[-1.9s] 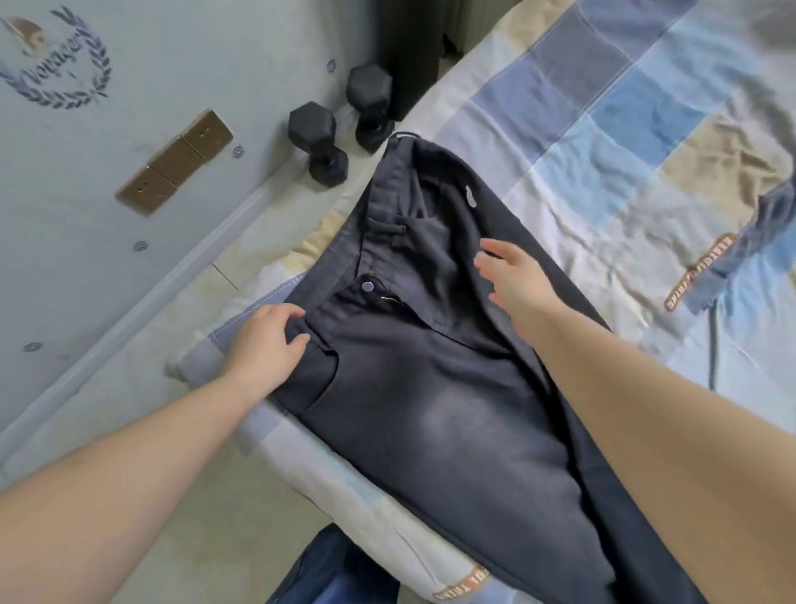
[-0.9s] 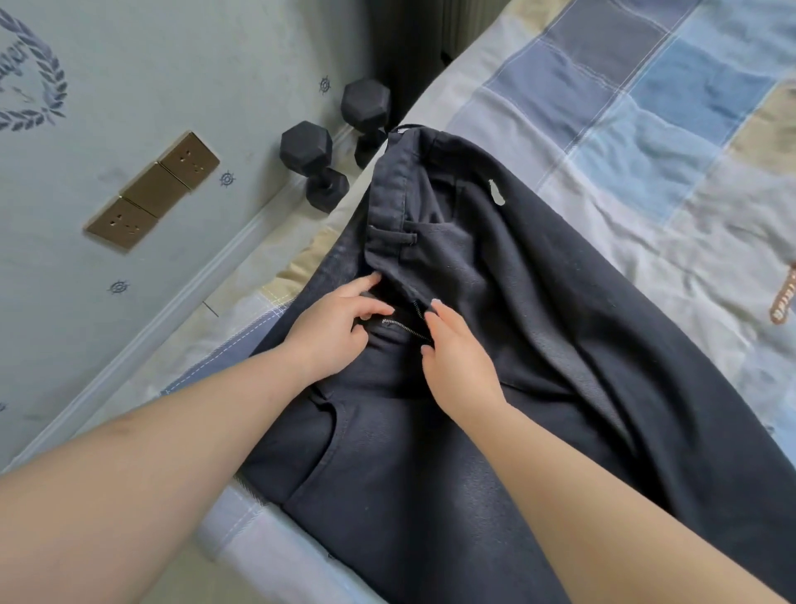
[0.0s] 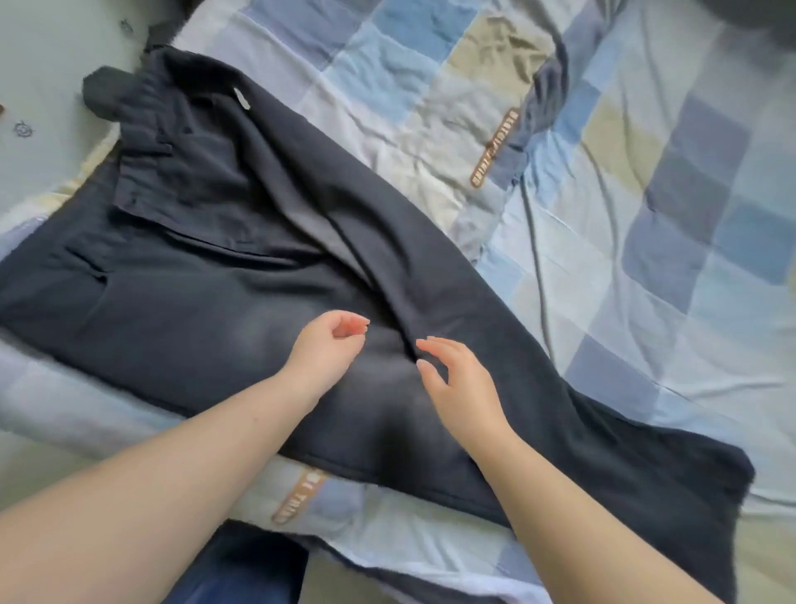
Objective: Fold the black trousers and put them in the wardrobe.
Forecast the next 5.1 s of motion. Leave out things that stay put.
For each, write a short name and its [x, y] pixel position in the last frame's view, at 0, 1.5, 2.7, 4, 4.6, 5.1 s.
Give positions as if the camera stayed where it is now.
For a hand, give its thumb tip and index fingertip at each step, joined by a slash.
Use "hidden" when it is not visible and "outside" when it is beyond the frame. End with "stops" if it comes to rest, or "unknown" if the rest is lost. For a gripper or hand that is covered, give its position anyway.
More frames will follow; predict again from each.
black trousers: [367, 318] [530, 386] [528, 388] [545, 346] [534, 366] [521, 396]
left hand: [357, 337]/[369, 323] [654, 404]/[623, 384] [568, 557]/[583, 557] [726, 439]/[696, 396] [657, 447]/[648, 416] [642, 585]/[637, 562]
right hand: [421, 360]/[412, 341] outside [705, 562]/[715, 562] outside/[792, 461] [776, 482]/[786, 474] [751, 598]/[758, 593]

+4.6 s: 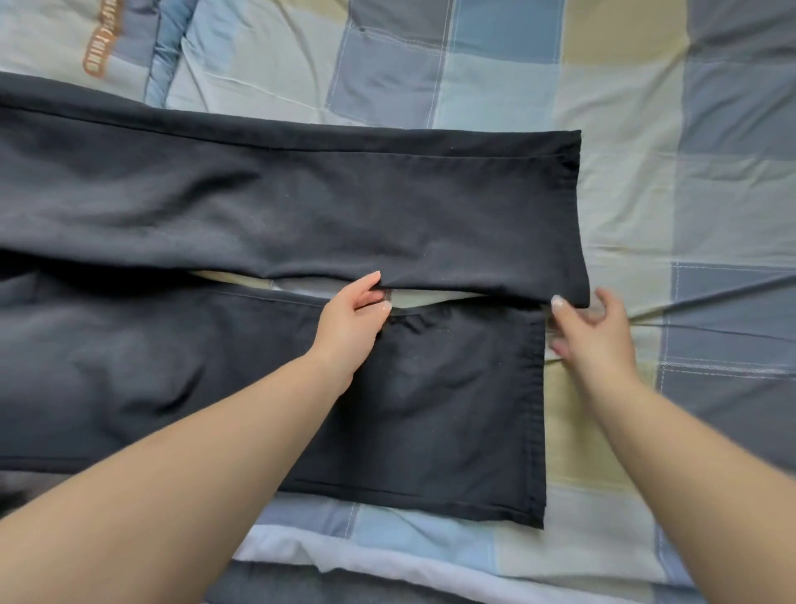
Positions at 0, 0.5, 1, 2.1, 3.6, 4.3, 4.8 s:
black trousers: [174, 255] [144, 293] [112, 291] outside [22, 166] [47, 168] [24, 160]
left hand: [385, 305]/[378, 273] [374, 478]/[372, 453] [64, 443]/[72, 436] outside outside outside [124, 218]/[134, 207]
right hand: [552, 297]/[585, 286] [552, 452]/[575, 443] [214, 495]/[236, 482] [171, 471]/[204, 454] [219, 91]/[228, 118] [198, 128]/[231, 98] [262, 390]/[299, 355]

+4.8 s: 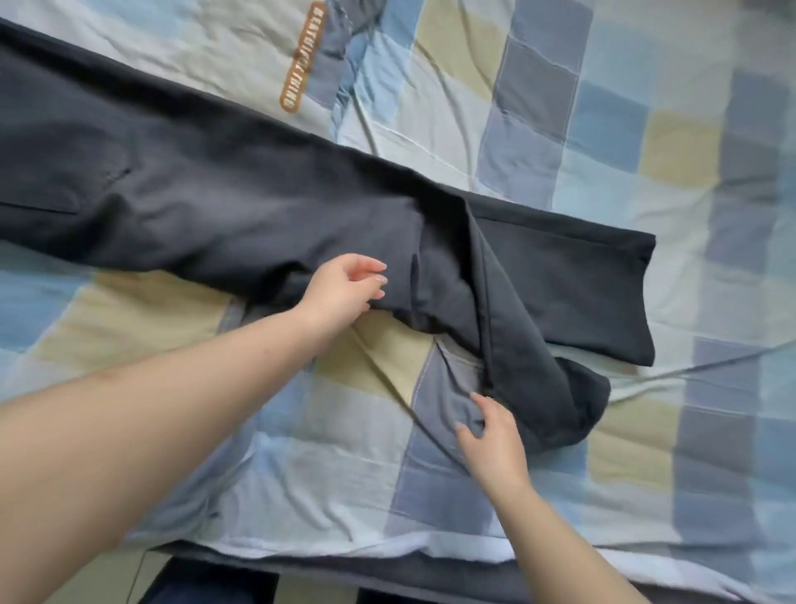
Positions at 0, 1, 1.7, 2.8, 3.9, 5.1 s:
black trousers: [298, 218] [508, 279] [473, 264] [570, 390] [486, 350] [364, 307]
left hand: [380, 280]/[385, 270] [623, 270]/[609, 238] [525, 350]/[546, 307] [635, 441]/[626, 389] [494, 356]/[490, 312] [113, 205]/[106, 205]
right hand: [459, 422]/[473, 392] [657, 373]/[656, 365] [634, 329]/[637, 333] [747, 424]/[737, 410] [523, 378]/[539, 343] [105, 290]/[143, 199]

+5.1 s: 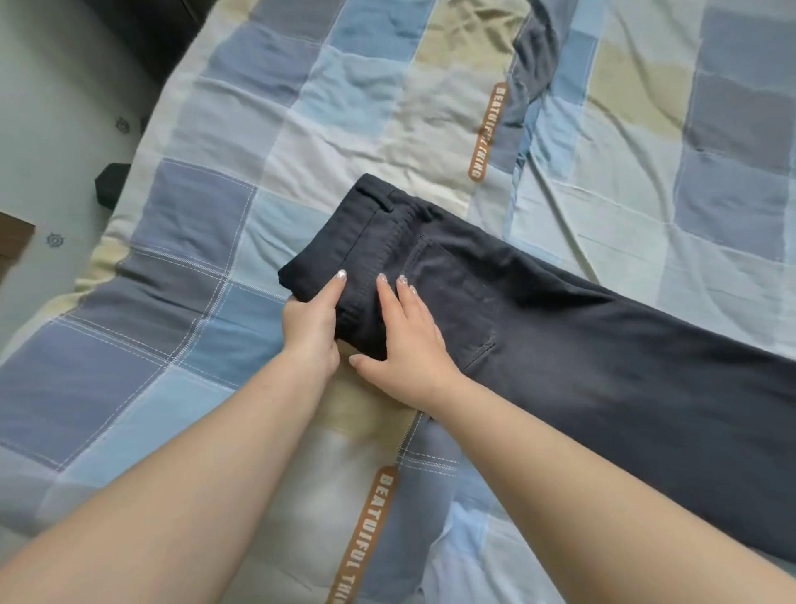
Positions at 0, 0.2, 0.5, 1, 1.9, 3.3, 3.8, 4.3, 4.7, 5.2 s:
black trousers: [585, 374] [654, 387] outside outside outside outside outside outside outside outside
left hand: [348, 277]/[338, 276] [416, 265]/[409, 251] [730, 384]/[739, 308] outside outside outside [747, 489]/[733, 479] outside [735, 462]/[692, 394] [718, 425]/[675, 408]
right hand: [350, 353]/[379, 272] [406, 296]/[431, 241] [740, 359]/[725, 298] outside outside outside outside outside outside outside

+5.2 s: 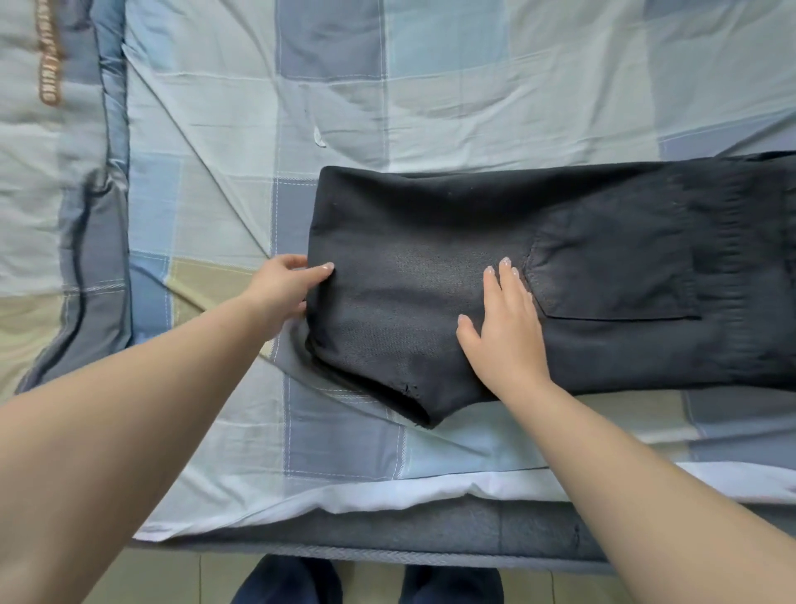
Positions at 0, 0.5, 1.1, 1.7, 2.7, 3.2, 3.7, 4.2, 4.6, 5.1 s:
black trousers: [547, 280] [655, 272] [701, 279] outside [563, 274] outside [678, 280] [678, 281] [670, 287] [670, 287]
left hand: [332, 264]/[320, 263] [491, 246]/[484, 254] outside [733, 201]/[783, 220] [395, 233]/[430, 217] outside [780, 311]/[758, 261] [707, 297]/[695, 221] [673, 296]/[674, 217] [666, 285]/[664, 200]
right hand: [463, 314]/[488, 264] [444, 302]/[483, 230] outside [740, 256]/[715, 224] [485, 219]/[485, 180] outside [756, 247]/[745, 246] outside [700, 303]/[729, 248] [706, 292]/[734, 237]

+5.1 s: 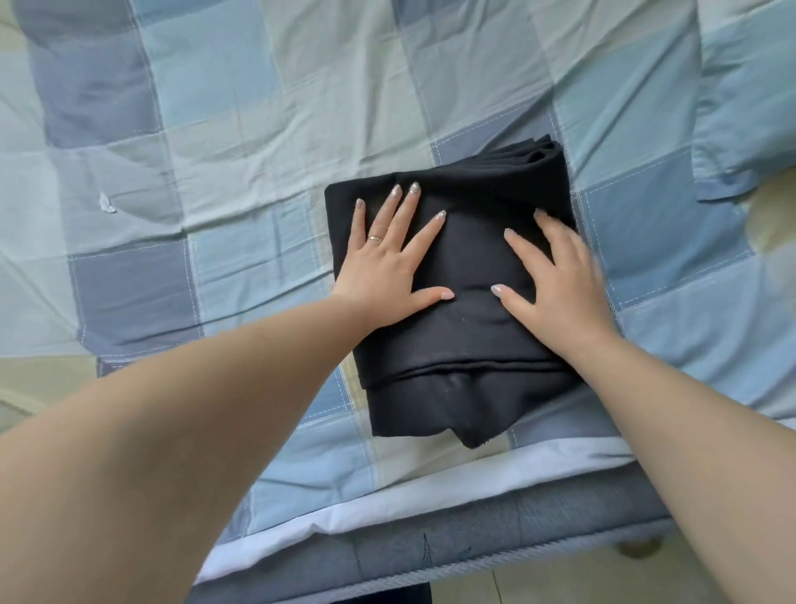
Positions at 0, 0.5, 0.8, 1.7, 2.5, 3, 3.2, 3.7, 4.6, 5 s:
black trousers: [463, 286] [461, 287] [420, 393] outside hidden hidden hidden hidden hidden hidden
left hand: [453, 289]/[437, 207] [426, 338]/[378, 259] [363, 416]/[347, 341] unknown
right hand: [494, 286]/[508, 229] [498, 315]/[531, 227] [460, 426]/[504, 353] unknown

